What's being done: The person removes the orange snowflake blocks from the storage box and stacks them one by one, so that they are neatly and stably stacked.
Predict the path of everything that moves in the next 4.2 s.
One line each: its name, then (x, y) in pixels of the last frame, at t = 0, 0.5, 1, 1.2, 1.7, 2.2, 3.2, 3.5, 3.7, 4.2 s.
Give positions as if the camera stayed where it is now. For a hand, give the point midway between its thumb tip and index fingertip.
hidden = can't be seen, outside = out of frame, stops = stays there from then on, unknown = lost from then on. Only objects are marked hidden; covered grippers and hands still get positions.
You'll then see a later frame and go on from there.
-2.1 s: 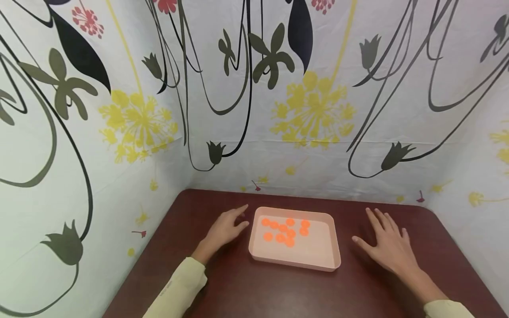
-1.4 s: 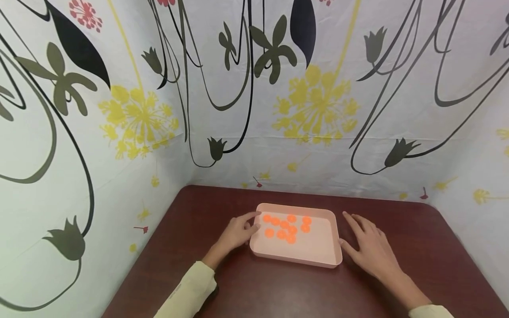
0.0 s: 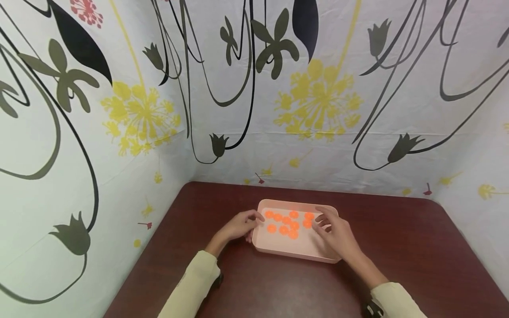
orange snowflake block: (308, 223) (308, 223) (308, 223) (308, 224) (307, 223) (308, 222) (310, 223) (316, 221) (323, 220) (349, 217)
right hand: (319, 217) (314, 224) (315, 226) (314, 225) (313, 225) (313, 225) (315, 226) (320, 224) (327, 223) (354, 220)

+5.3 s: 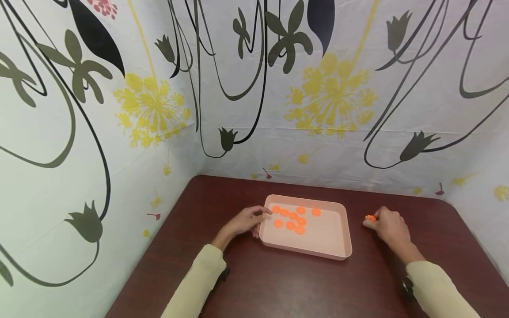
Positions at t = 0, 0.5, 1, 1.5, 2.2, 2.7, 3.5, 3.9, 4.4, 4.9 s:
right hand: (375, 223) (376, 223) (375, 217) (351, 205) (325, 205) (321, 211) stops

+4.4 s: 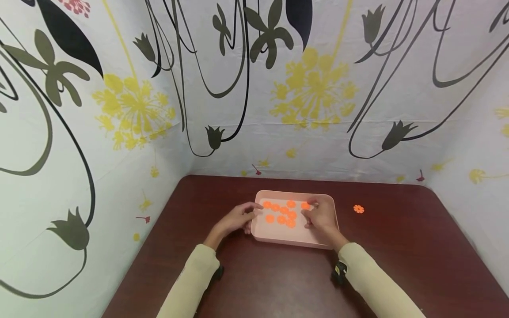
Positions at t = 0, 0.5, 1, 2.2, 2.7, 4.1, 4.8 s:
orange snowflake block: (305, 206) (305, 206) (305, 205) (310, 203) (331, 204) (358, 207) (358, 207)
right hand: (310, 207) (309, 207) (309, 206) (314, 203) (335, 206) (364, 208) (363, 208)

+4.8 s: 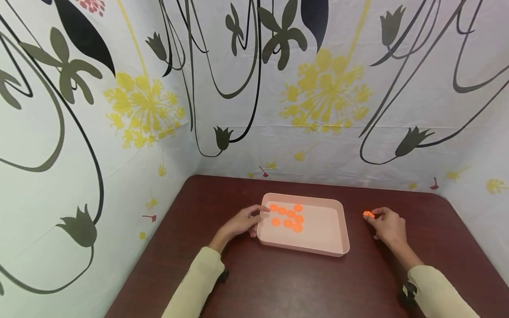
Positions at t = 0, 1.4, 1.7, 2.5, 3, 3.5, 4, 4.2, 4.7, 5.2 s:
right hand: (374, 215) (341, 207) (326, 212) (307, 217) stops

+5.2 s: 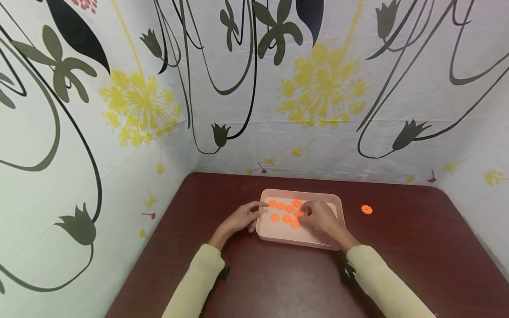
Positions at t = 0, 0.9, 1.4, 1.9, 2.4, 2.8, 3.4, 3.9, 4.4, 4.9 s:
orange snowflake block: (299, 213) (315, 208) (335, 208) (356, 207) (367, 207) (371, 207) (367, 207) stops
right hand: (305, 216) (320, 210) (341, 211) (362, 210) (375, 210) (378, 209) (373, 209) (373, 209) (372, 210) (368, 204)

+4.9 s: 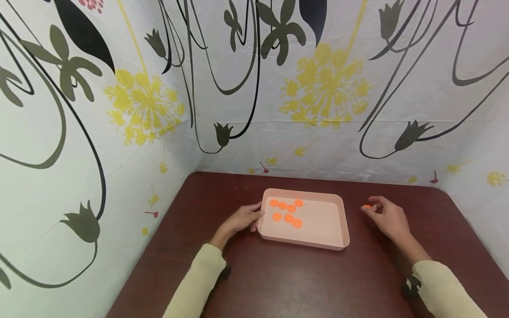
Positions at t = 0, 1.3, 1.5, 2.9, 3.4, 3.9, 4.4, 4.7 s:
orange snowflake block: (297, 223) (297, 223) (297, 223) (297, 223) (295, 220) (310, 214) (328, 211) (340, 210)
right hand: (370, 204) (305, 220) (302, 221) (302, 224) (302, 221) (316, 216) (333, 214) (346, 212)

